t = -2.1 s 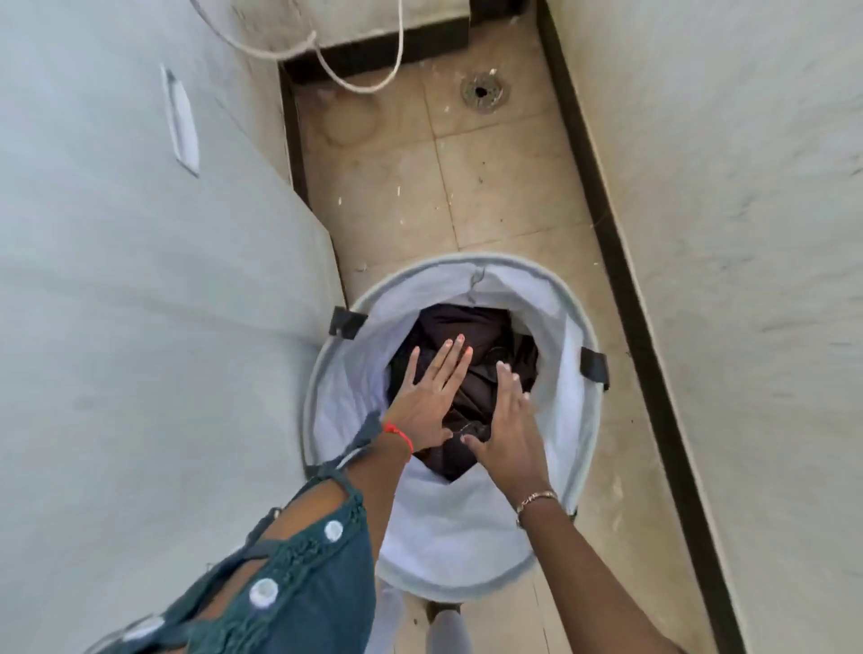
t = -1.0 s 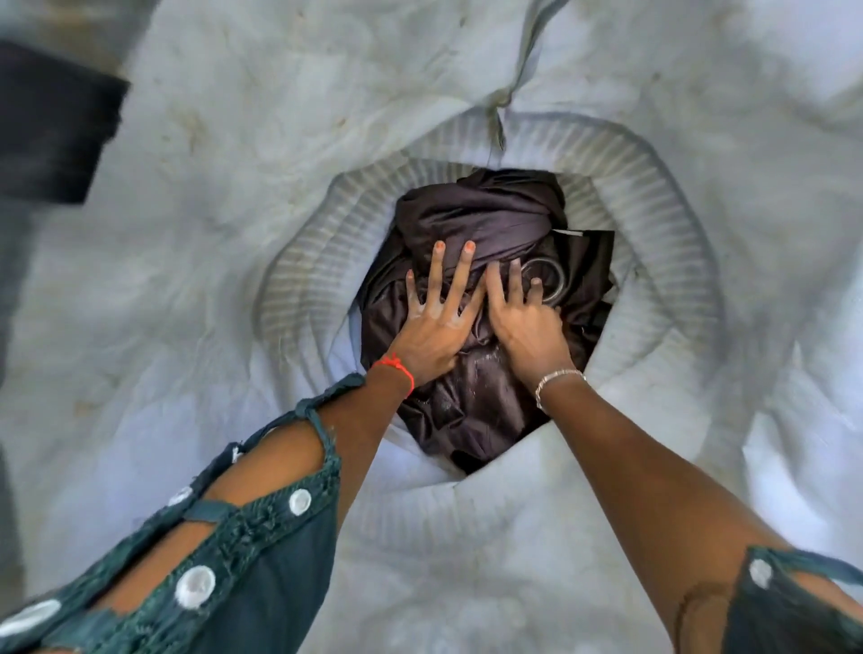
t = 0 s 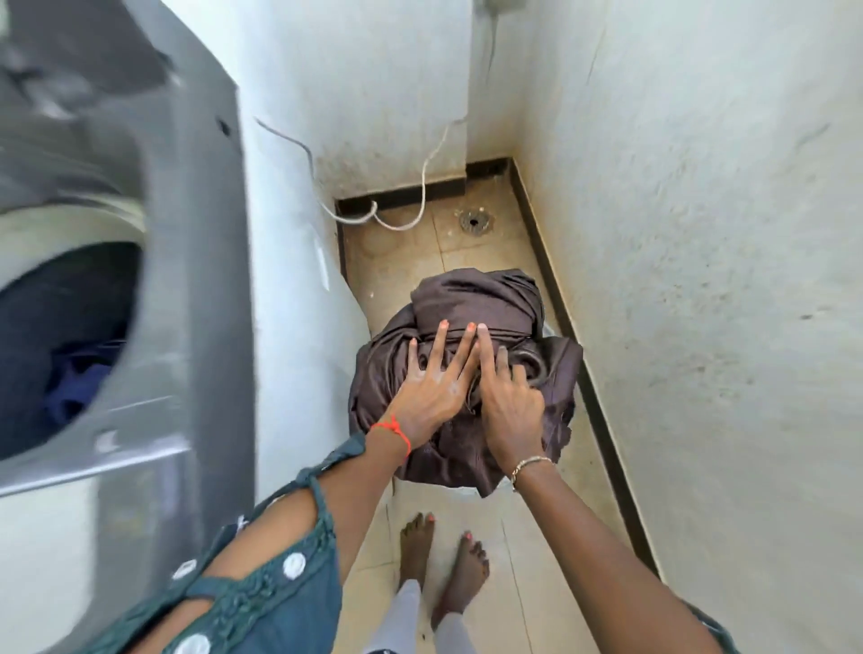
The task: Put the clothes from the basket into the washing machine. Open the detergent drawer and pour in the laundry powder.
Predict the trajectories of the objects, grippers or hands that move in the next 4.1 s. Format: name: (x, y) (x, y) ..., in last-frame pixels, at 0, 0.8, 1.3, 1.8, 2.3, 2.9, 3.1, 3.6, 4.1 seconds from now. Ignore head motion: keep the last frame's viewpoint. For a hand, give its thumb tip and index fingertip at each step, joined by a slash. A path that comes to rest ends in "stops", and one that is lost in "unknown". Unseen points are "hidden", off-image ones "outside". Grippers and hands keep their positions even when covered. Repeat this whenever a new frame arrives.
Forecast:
dark brown cloth: (467, 375) hidden outside outside stops
gray detergent drawer: hidden hidden hidden outside outside outside outside (3, 200) outside
left hand: (458, 376)/(474, 335) outside outside outside outside outside outside outside/(7, 216) outside
right hand: (494, 383)/(487, 328) outside outside outside (15, 343)/(28, 280) outside outside/(34, 218) (3, 205)/(66, 218) (14, 207)/(3, 206)

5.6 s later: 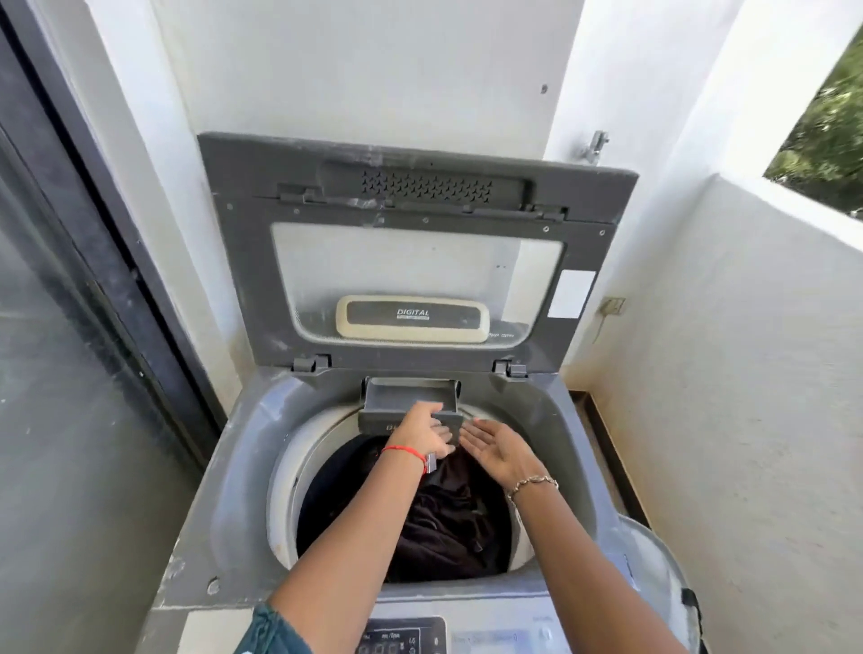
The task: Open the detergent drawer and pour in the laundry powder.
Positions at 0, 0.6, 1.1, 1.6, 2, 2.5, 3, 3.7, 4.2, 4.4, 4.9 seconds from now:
gray detergent drawer: (409, 409) hidden hidden hidden hidden hidden hidden (406, 426) stops
orange laundry powder packet: hidden outside outside outside outside outside outside (510, 358) (476, 367) (492, 364) (485, 363)
left hand: (447, 409)/(448, 423) outside outside outside outside outside outside (452, 311)/(451, 304) (420, 335)/(419, 333) (428, 345)/(427, 339) (383, 395)/(387, 389)
right hand: (474, 427)/(466, 422) outside outside outside outside outside outside (583, 342)/(581, 330) (472, 444)/(452, 421) (474, 408)/(458, 383) (493, 394)/(509, 376)

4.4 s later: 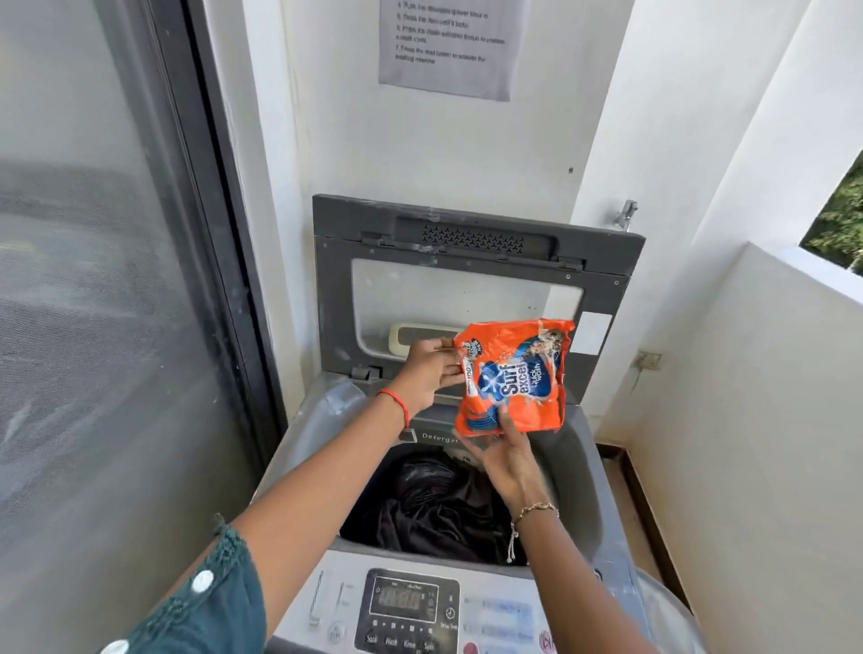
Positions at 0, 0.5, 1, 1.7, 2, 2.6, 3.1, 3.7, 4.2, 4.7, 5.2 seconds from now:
gray detergent drawer: (434, 430) (434, 430) (448, 421) stops
orange laundry powder packet: (514, 376) (511, 381) (489, 380) (495, 385) (499, 387) (555, 376) (572, 392) outside outside outside outside
left hand: (464, 357)/(463, 351) (423, 401)/(427, 399) (407, 421)/(412, 421) (411, 426)/(418, 425) (409, 431)/(414, 434) (433, 401)/(441, 435) (438, 398)/(438, 422) (596, 428)/(575, 440) outside outside outside
right hand: (496, 404)/(486, 393) (515, 409)/(531, 397) (501, 399)/(517, 382) (507, 405)/(523, 393) (511, 410)/(525, 399) (546, 401)/(536, 401) (552, 417)/(546, 411) outside outside outside outside

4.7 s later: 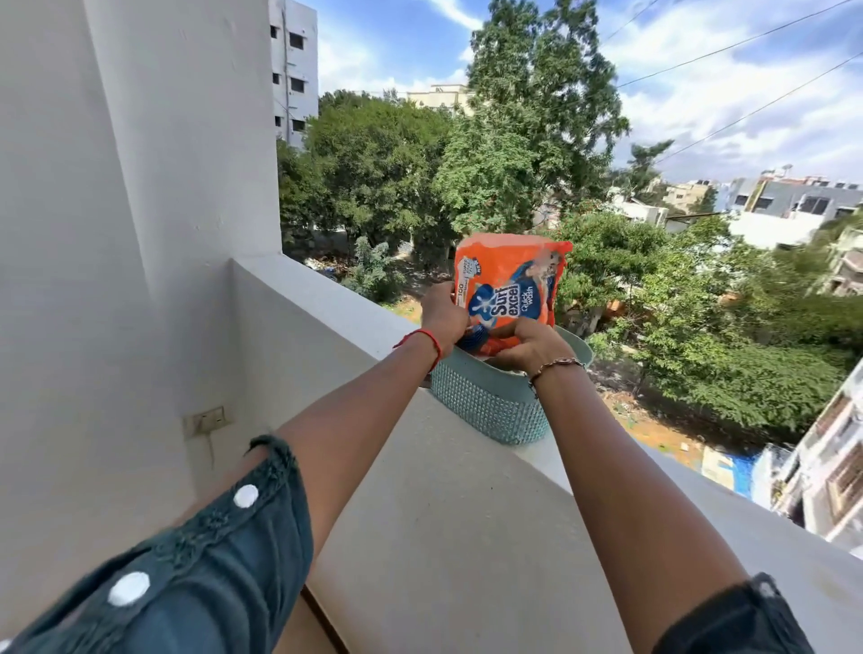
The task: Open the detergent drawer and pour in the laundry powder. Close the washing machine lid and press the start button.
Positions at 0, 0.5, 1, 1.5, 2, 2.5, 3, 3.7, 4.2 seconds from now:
orange laundry powder packet: (507, 294) (492, 323) (410, 411) hidden hidden hidden hidden hidden hidden
left hand: (472, 319)/(472, 301) (466, 326)/(447, 308) outside/(1, 473) unknown
right hand: (498, 346)/(483, 332) (483, 326)/(484, 312) (143, 530)/(120, 512) unknown

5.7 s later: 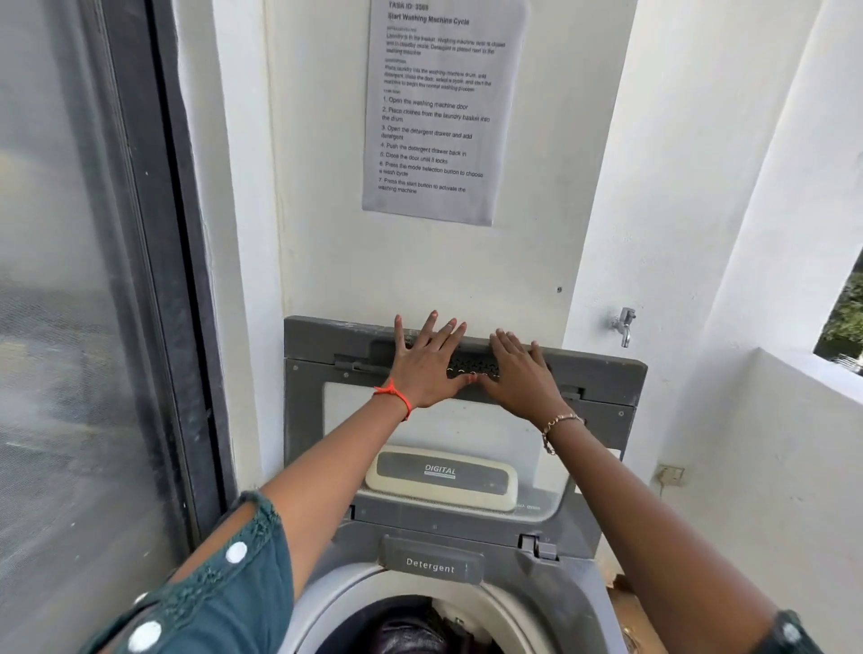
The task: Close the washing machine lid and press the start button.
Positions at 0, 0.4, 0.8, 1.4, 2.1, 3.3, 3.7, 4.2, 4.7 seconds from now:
washing machine lid: (452, 434) (452, 441) (455, 480) (428, 622) (421, 641) stops
left hand: (478, 371)/(463, 319) (470, 377)/(464, 335) (445, 448)/(450, 396) outside/(420, 630) outside outside outside outside outside
right hand: (474, 370)/(494, 330) (483, 355)/(499, 368) (450, 416)/(466, 453) outside/(431, 625) outside outside outside outside outside

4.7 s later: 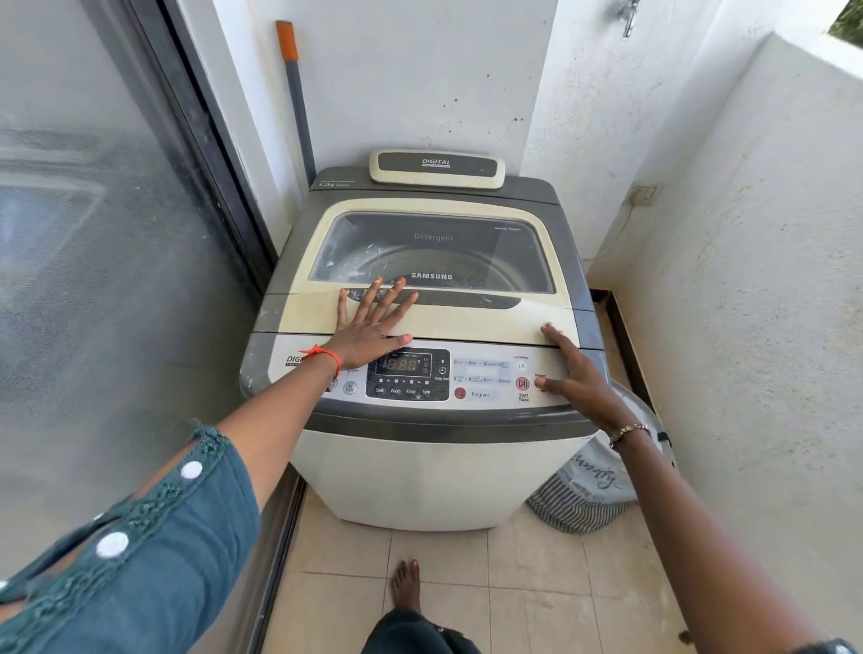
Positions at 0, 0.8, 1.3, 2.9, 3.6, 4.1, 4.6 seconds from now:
left hand: (409, 335)/(413, 289) (413, 339)/(414, 290) (409, 331)/(414, 290) (398, 307)/(430, 318) unknown
right hand: (536, 384)/(540, 329) (513, 376)/(545, 323) (396, 386)/(459, 314) (386, 378)/(432, 318) unknown

